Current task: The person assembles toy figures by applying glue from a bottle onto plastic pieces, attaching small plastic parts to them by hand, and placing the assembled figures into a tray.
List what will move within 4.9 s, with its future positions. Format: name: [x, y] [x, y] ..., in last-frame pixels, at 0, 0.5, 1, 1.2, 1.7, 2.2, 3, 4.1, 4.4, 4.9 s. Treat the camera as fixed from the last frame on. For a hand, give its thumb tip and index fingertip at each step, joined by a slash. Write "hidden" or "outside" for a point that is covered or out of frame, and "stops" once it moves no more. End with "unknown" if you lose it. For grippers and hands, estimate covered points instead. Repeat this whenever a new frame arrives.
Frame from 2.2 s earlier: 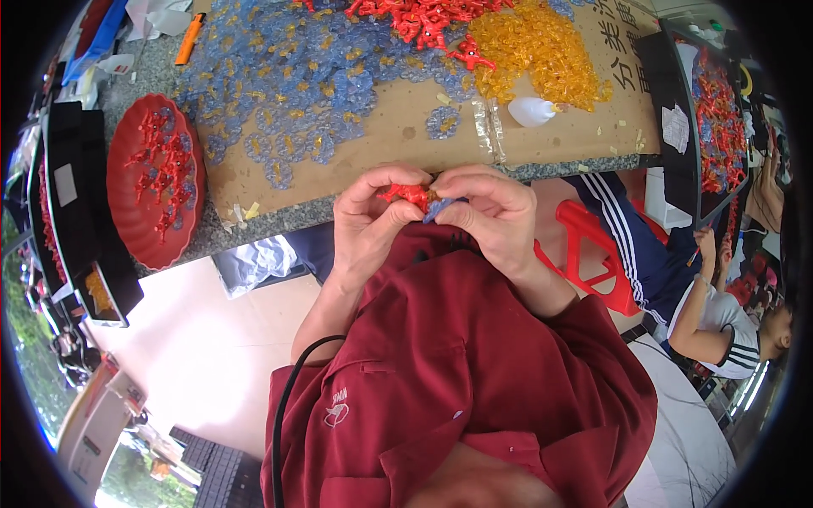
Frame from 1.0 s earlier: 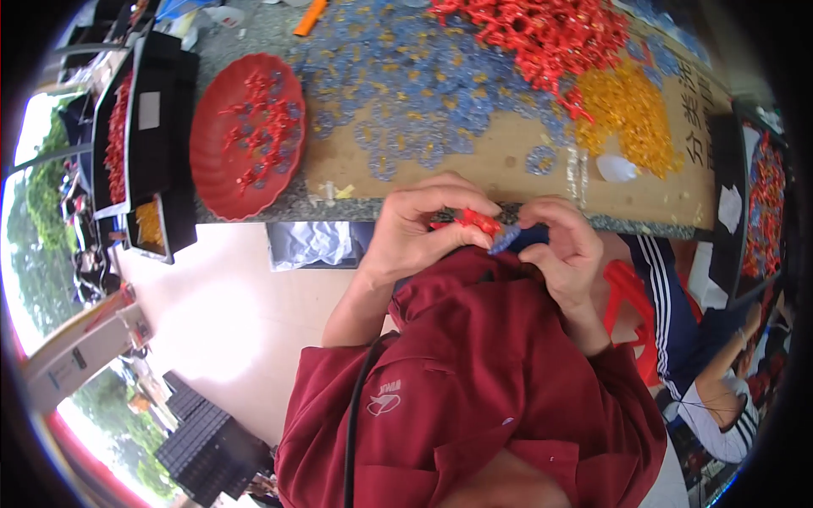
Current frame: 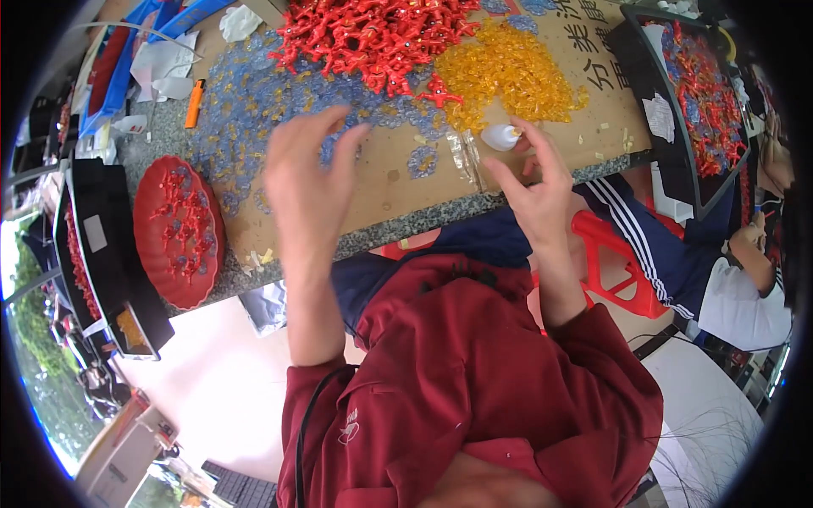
white glue bottle with yellow nozzle: [500, 136] [503, 137] [482, 194] [454, 225] [445, 231] [459, 230] [494, 143] stops
red plastic figure: hidden [394, 95] [372, 202] [370, 219] [377, 220] [384, 218] [381, 227] [388, 226] [393, 224] [400, 225]
translucent blue plastic base: [423, 161] [423, 161] [423, 161] [423, 161] [423, 161] [423, 161] [423, 161] [415, 213] [414, 211] [420, 213]
left hand: [353, 131]/[339, 106] [384, 94]/[393, 76] [354, 201]/[374, 183] [347, 219]/[379, 200] [355, 218]/[386, 200] [364, 219]/[395, 199] [364, 226]/[387, 209] [386, 232]/[380, 213] [393, 233]/[384, 219] [397, 233]/[390, 217]
right hand: [496, 161]/[515, 124] [496, 150]/[509, 128] [473, 207]/[479, 170] [443, 242]/[447, 197] [438, 243]/[441, 203] [451, 243]/[454, 205] [474, 180]/[476, 166] [430, 225]/[427, 205] [427, 227]/[430, 207] [436, 229]/[432, 207]

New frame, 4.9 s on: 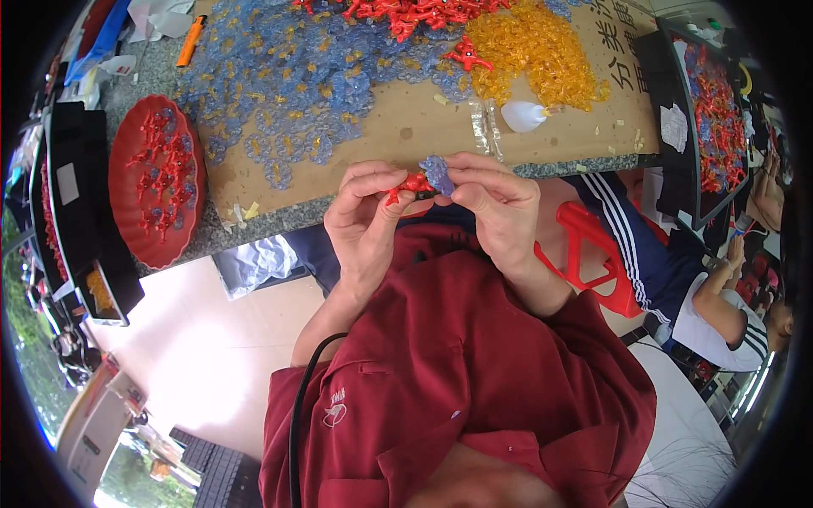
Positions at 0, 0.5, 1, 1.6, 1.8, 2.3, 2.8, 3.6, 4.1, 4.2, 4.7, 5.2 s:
white glue bottle with yellow nozzle: [523, 116] [523, 116] [523, 116] [523, 116] [523, 116] [523, 116] [523, 116] [531, 114] [549, 138] [518, 142] [481, 172] [469, 193]
red plastic figure: [412, 185] [411, 196] [415, 210] [412, 216] [416, 213] [403, 223] [139, 186] hidden hidden hidden hidden hidden
red plastic figure: [466, 56] [466, 56] [466, 56] [466, 56] [466, 56] [466, 56] [466, 56] [481, 55] [452, 88] [439, 123] [388, 173] [379, 170]
translucent blue plastic base: [437, 175] [441, 202] [441, 222] [437, 235] [441, 233] [440, 231] hidden hidden hidden hidden hidden hidden
left hand: [407, 194]/[402, 176] [418, 206]/[405, 183] [421, 213]/[420, 203] [417, 221]/[418, 217] [422, 219]/[427, 214] [402, 215]/[411, 210] [128, 182]/[117, 181] [460, 58]/[476, 49] [448, 94]/[441, 74] [431, 124]/[422, 107] [365, 171]/[385, 153] [355, 168]/[381, 160]
right hand: [450, 195]/[448, 170] [446, 201]/[436, 178] [443, 221]/[437, 203] [436, 234]/[442, 214] [439, 230]/[446, 214] [434, 232]/[435, 212] [521, 173]/[522, 156] [509, 128]/[526, 106] [508, 143]/[521, 116] [480, 154]/[492, 118] [463, 180]/[472, 146] [451, 206]/[462, 165]

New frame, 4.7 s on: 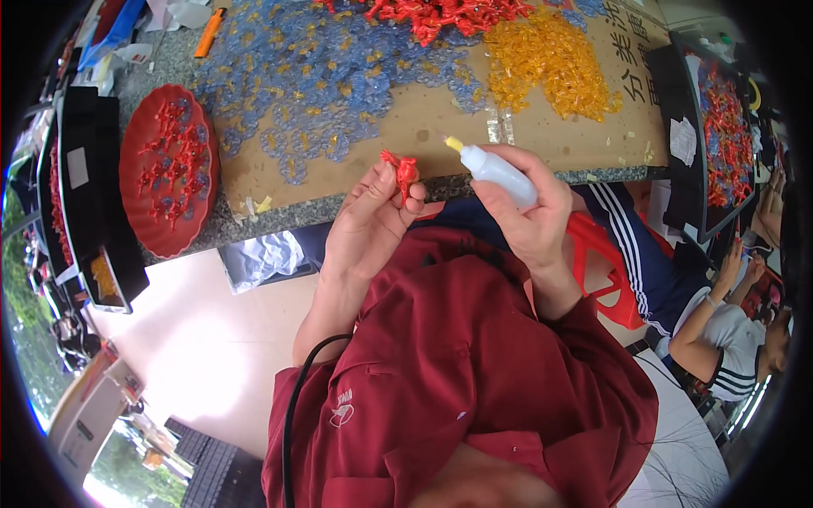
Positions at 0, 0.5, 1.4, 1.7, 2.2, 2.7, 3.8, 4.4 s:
white glue bottle with yellow nozzle: [498, 175] [485, 196] [511, 187] [451, 140] [423, 135] stops
red plastic figure: [404, 173] [395, 170] [402, 175] [393, 187] [399, 187] [439, 180] [452, 206] [449, 224]
translucent blue plastic base: hidden hidden hidden hidden [466, 100] [472, 134] [477, 212] [469, 237]
left hand: [381, 170]/[401, 153] [371, 166]/[397, 160] [383, 171]/[407, 155] [371, 186]/[388, 170] [382, 196]/[389, 175] [423, 187]/[438, 169] [446, 212]/[445, 195] [449, 230]/[448, 214]
right hand: [479, 183]/[488, 150] [465, 208]/[478, 169] [487, 203]/[495, 167] [443, 154]/[451, 124] [491, 102]/[485, 89] [488, 149]/[491, 133] [489, 206]/[478, 185] [474, 236]/[480, 218]

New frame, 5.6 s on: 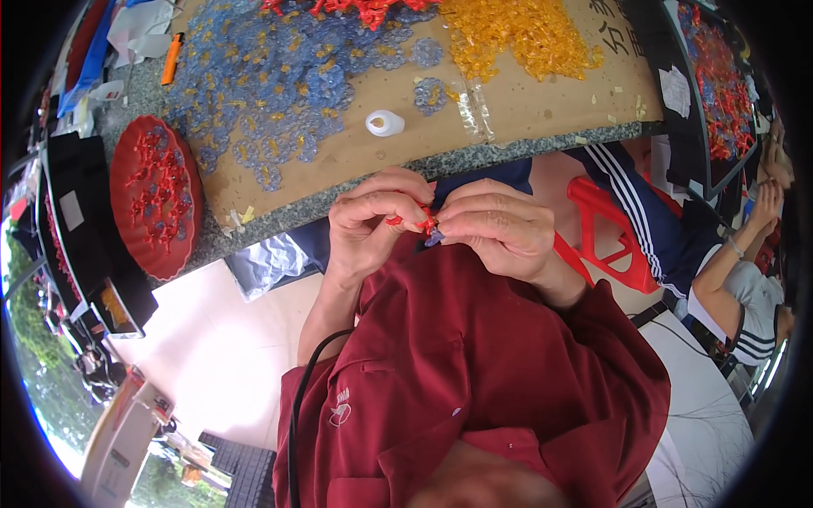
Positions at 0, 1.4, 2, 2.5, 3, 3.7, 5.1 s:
white glue bottle with yellow nozzle: [384, 123] [391, 126] [455, 108] [459, 161] [455, 184] [457, 191] [365, 126]
red plastic figure: hidden [355, 2] [393, 129] [377, 176] [370, 176] [378, 180] [387, 183]
translucent blue plastic base: [431, 95] [431, 95] [431, 95] [431, 95] [431, 95] [431, 95] [414, 136]
left hand: [421, 218]/[422, 220] [345, 12]/outside [365, 132]/[368, 117] [352, 175]/[376, 159] [347, 173]/[378, 152] [358, 180]/[391, 154] [365, 183]/[386, 159]
right hand: [447, 236]/[452, 226] [390, 145]/[390, 103] [428, 124]/[428, 84] [451, 169]/[449, 127] [439, 200]/[439, 154] [441, 206]/[441, 163] [436, 145]/[430, 123]

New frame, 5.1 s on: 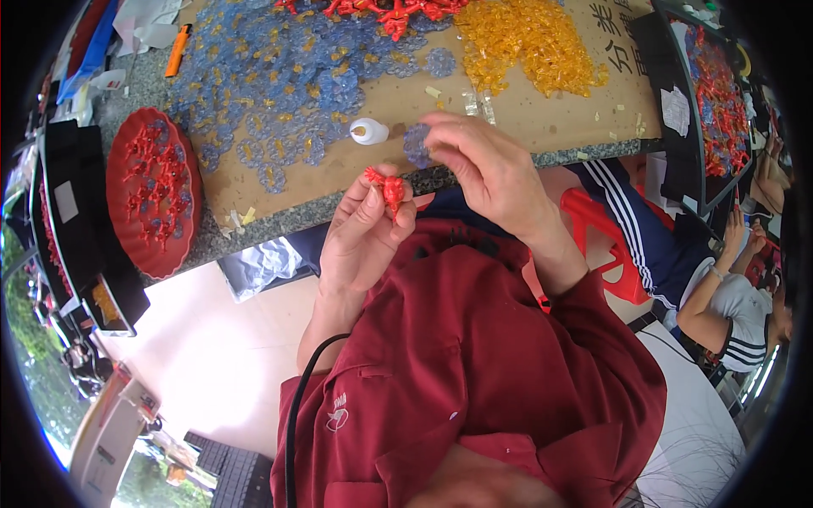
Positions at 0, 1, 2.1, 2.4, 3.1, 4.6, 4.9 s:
white glue bottle with yellow nozzle: [368, 131] [368, 131] [368, 131] [368, 131] [368, 131] [482, 134] [472, 188]
red plastic figure: [389, 189] [403, 201] [409, 219] [411, 221] hidden hidden hidden
red plastic figure: hidden hidden hidden hidden hidden [366, 134] [351, 169]
translucent blue plastic base: [418, 144] [440, 193] [434, 235] [433, 239] hidden hidden hidden
left hand: [367, 189]/[388, 165] [402, 209]/[398, 183] [417, 230]/[412, 216] [416, 230]/[412, 219] [161, 194]/[150, 184] [358, 137]/[359, 111] [337, 175]/[349, 154]
right hand: [439, 153]/[435, 131] [454, 189]/[435, 168] [439, 231]/[437, 213] [441, 233]/[438, 219] [446, 179]/[445, 151] [463, 151]/[468, 108] [447, 201]/[458, 154]

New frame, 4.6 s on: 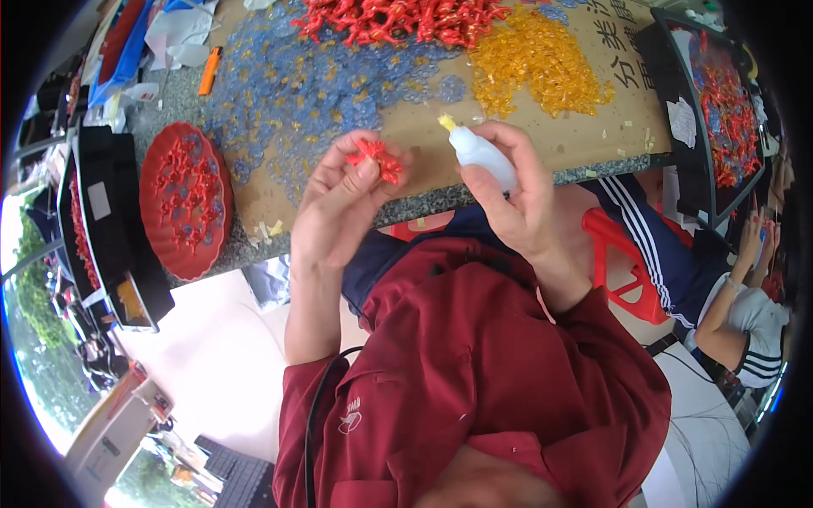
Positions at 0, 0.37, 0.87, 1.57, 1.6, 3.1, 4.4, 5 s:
white glue bottle with yellow nozzle: [481, 156] [473, 205] [459, 211] [499, 183] [507, 174] [512, 125] stops
red plastic figure: [379, 159] [368, 190] [373, 192] [380, 196] [379, 198] [408, 201] [407, 232] [403, 240]
translucent blue plastic base: [452, 89] [452, 89] [452, 89] [452, 89] [452, 89] [450, 193] [430, 248] [421, 259]
left hand: [371, 161]/[372, 138] [355, 196]/[365, 176] [354, 195]/[375, 183] [362, 201]/[385, 180] [361, 202]/[384, 179] [399, 211]/[405, 186] [409, 243]/[405, 234] [392, 248]/[391, 246]
right hand: [465, 172]/[470, 132] [452, 218]/[460, 176] [442, 230]/[448, 186] [476, 203]/[482, 163] [485, 192]/[493, 152] [445, 228]/[437, 169] [439, 245]/[436, 225] [429, 263]/[430, 243]

